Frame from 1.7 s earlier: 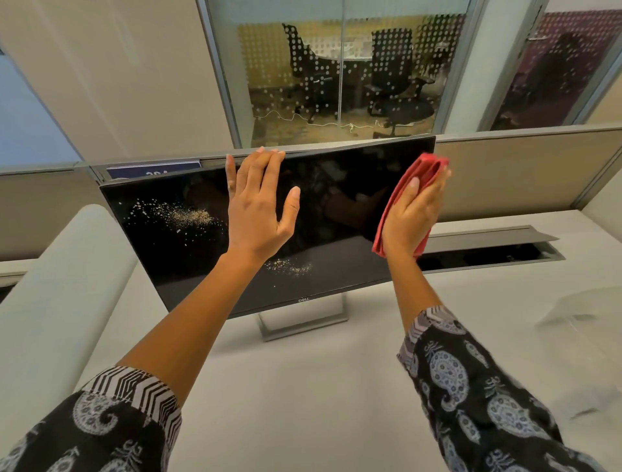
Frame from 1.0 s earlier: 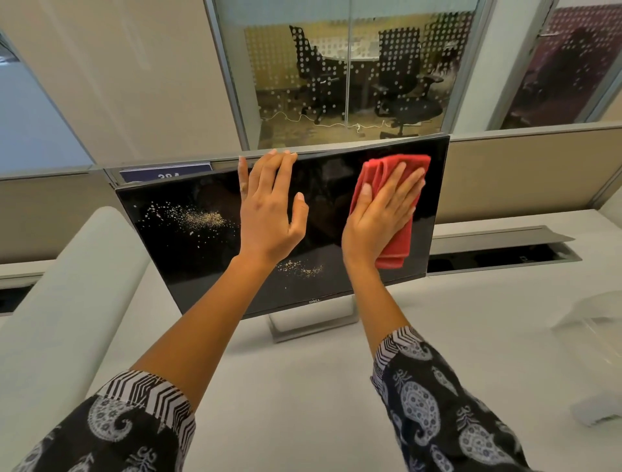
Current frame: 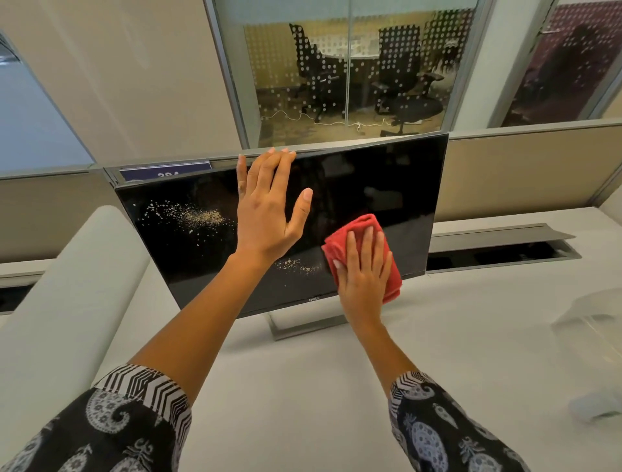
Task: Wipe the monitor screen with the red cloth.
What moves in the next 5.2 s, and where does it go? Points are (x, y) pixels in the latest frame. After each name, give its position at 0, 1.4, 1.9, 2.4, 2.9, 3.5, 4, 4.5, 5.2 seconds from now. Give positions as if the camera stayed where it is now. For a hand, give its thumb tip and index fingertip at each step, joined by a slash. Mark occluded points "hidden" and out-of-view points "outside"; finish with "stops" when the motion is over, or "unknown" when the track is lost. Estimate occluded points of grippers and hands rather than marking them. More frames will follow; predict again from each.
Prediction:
red cloth: (363, 259) (363, 215) (321, 209) (239, 227) (283, 233) (234, 251) (274, 218) (194, 216) (225, 243)
left hand: (304, 185)/(288, 151) (298, 185)/(290, 151) (147, 203)/(145, 173) (137, 219)/(129, 181) (139, 223)/(130, 182) (140, 226)/(129, 183) (128, 225)/(119, 181) (91, 240)/(127, 226) (76, 254)/(132, 235)
right hand: (339, 258)/(360, 231) (344, 194)/(377, 174) (299, 187)/(329, 164) (196, 228)/(214, 192) (248, 232)/(265, 199) (202, 256)/(207, 223) (244, 206)/(267, 174) (149, 221)/(146, 186) (221, 262)/(167, 261)

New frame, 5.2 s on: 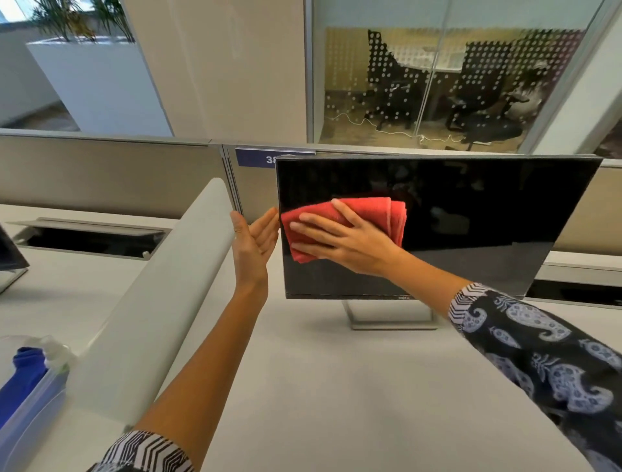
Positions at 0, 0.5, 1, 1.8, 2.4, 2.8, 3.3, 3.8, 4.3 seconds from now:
red cloth: (344, 228) (339, 239) (417, 216) (334, 243) (441, 237) (410, 228) (382, 267) (329, 276) (377, 300)
left hand: (238, 213)/(273, 206) (238, 213)/(272, 207) (244, 218)/(270, 209) (244, 221)/(273, 213) (247, 225)/(271, 213) (246, 223)/(273, 212) (255, 249)/(284, 244) (243, 263)/(282, 261) (249, 276)/(278, 269)
right hand: (332, 246)/(296, 235) (318, 255)/(289, 237) (379, 225)/(376, 196) (300, 246)/(307, 216) (435, 220)/(463, 200) (395, 205)/(425, 186) (370, 274)/(355, 246) (307, 289)/(295, 261) (365, 313)/(343, 294)

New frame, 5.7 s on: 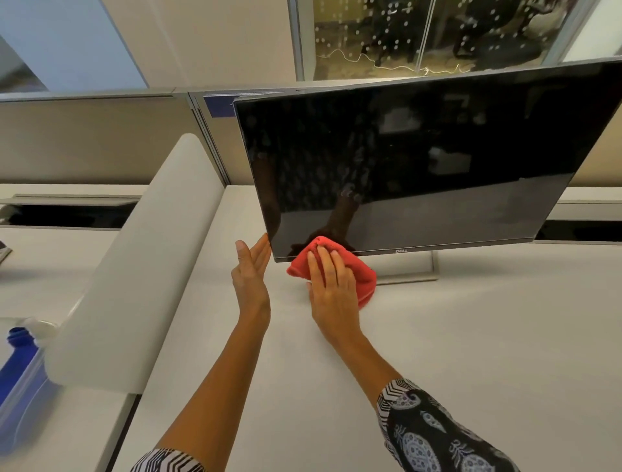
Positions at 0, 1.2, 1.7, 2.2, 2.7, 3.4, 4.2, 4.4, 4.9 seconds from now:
red cloth: (333, 270) (303, 272) (340, 277) (315, 276) (330, 262) (308, 271) (314, 272) (325, 270) (443, 264)
right hand: (307, 283)/(317, 255) (268, 275)/(286, 250) (335, 283)/(343, 258) (287, 283)/(301, 255) (343, 242)/(347, 234) (275, 285)/(283, 257) (283, 282)/(293, 257) (304, 284)/(312, 257) (437, 264)/(452, 251)

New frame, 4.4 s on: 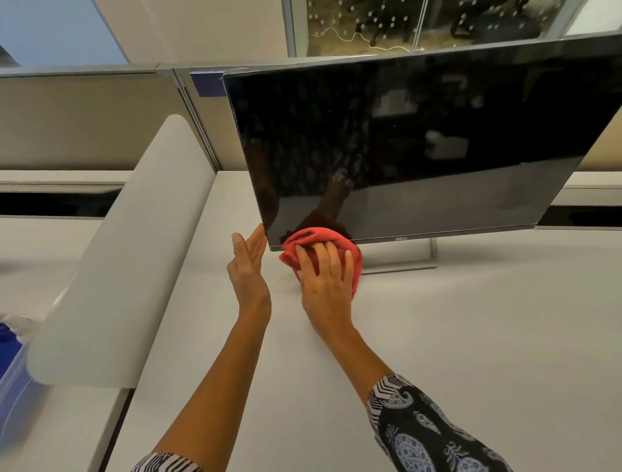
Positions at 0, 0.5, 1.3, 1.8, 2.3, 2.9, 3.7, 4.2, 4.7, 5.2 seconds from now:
red cloth: (324, 259) (445, 251) (443, 248) (415, 252) (477, 244) (523, 239) (383, 211) (354, 210) (390, 136) (335, 218)
left hand: (238, 236)/(258, 222) (240, 240)/(257, 226) (260, 255)/(262, 247) (384, 273)/(363, 238) (383, 274)/(365, 239) (388, 268)/(371, 231) (294, 223)/(252, 205) (229, 219)/(251, 203) (221, 209)/(250, 196) (219, 208)/(250, 194)
right hand: (301, 274)/(309, 246) (439, 251)/(454, 238) (434, 248)/(444, 234) (386, 261)/(402, 240) (456, 245)/(470, 232) (513, 237)/(527, 226) (358, 219)/(361, 187) (329, 209)/(350, 167) (371, 126)/(394, 74) (314, 235)/(284, 212)

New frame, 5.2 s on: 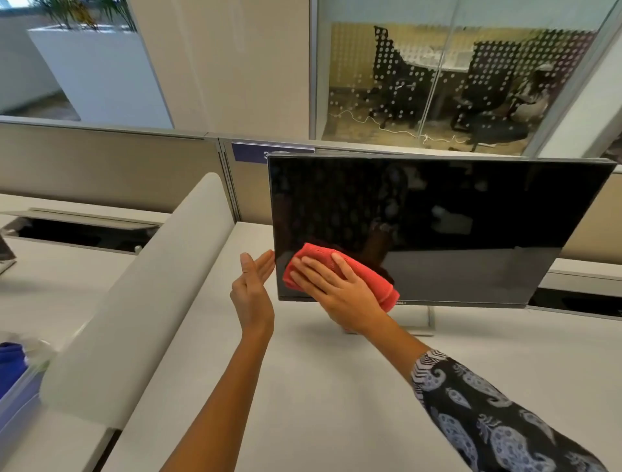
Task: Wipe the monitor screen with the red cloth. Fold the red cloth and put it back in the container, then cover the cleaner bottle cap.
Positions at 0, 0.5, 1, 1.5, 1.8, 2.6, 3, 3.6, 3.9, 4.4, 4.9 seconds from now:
red cloth: (341, 276) (326, 216) (326, 215) (518, 211) (503, 271) (405, 279) (460, 290) (433, 382) (486, 415) outside outside
left hand: (245, 257)/(271, 247) (246, 256)/(274, 248) (240, 257)/(272, 248) (262, 254)/(276, 245) (268, 255)/(276, 246) (267, 263)/(276, 251) (276, 269)/(275, 254) (452, 350)/(450, 354) (504, 377)/(489, 369) outside outside
right hand: (321, 290)/(297, 266) (299, 215)/(288, 178) (299, 218)/(271, 193) (515, 188)/(556, 164) (522, 255)/(553, 260) (391, 276)/(384, 250) (450, 291)/(462, 265) (420, 349)/(444, 320) (460, 383)/(515, 348) outside outside

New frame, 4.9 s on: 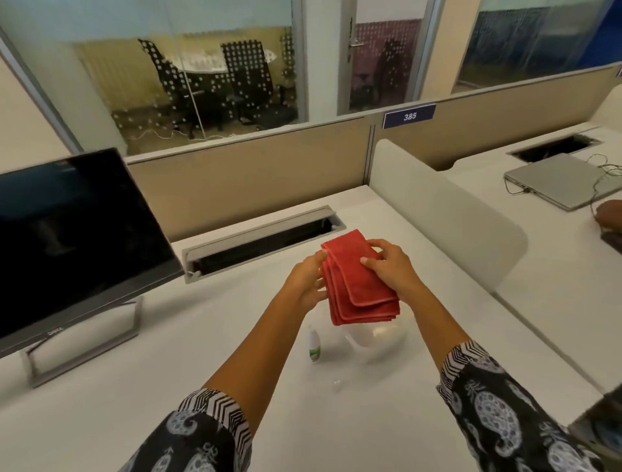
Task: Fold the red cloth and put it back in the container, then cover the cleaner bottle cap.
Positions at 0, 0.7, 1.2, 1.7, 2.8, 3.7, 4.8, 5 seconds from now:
red cloth: (358, 278) (363, 296) (351, 264) (315, 237) (301, 250) (360, 265) (368, 299) (363, 298)
left hand: (333, 253)/(335, 262) (349, 273)/(355, 280) (340, 244)/(335, 239) (323, 229)/(328, 212) (293, 206)/(290, 214) (344, 225)/(342, 225) (346, 268)/(342, 253) (334, 262)/(331, 249)
right hand: (359, 256)/(364, 242) (355, 278)/(359, 270) (359, 236)/(373, 224) (300, 196)/(311, 190) (299, 209)/(301, 200) (350, 242)/(355, 232) (368, 294)/(370, 291) (367, 293)/(369, 291)

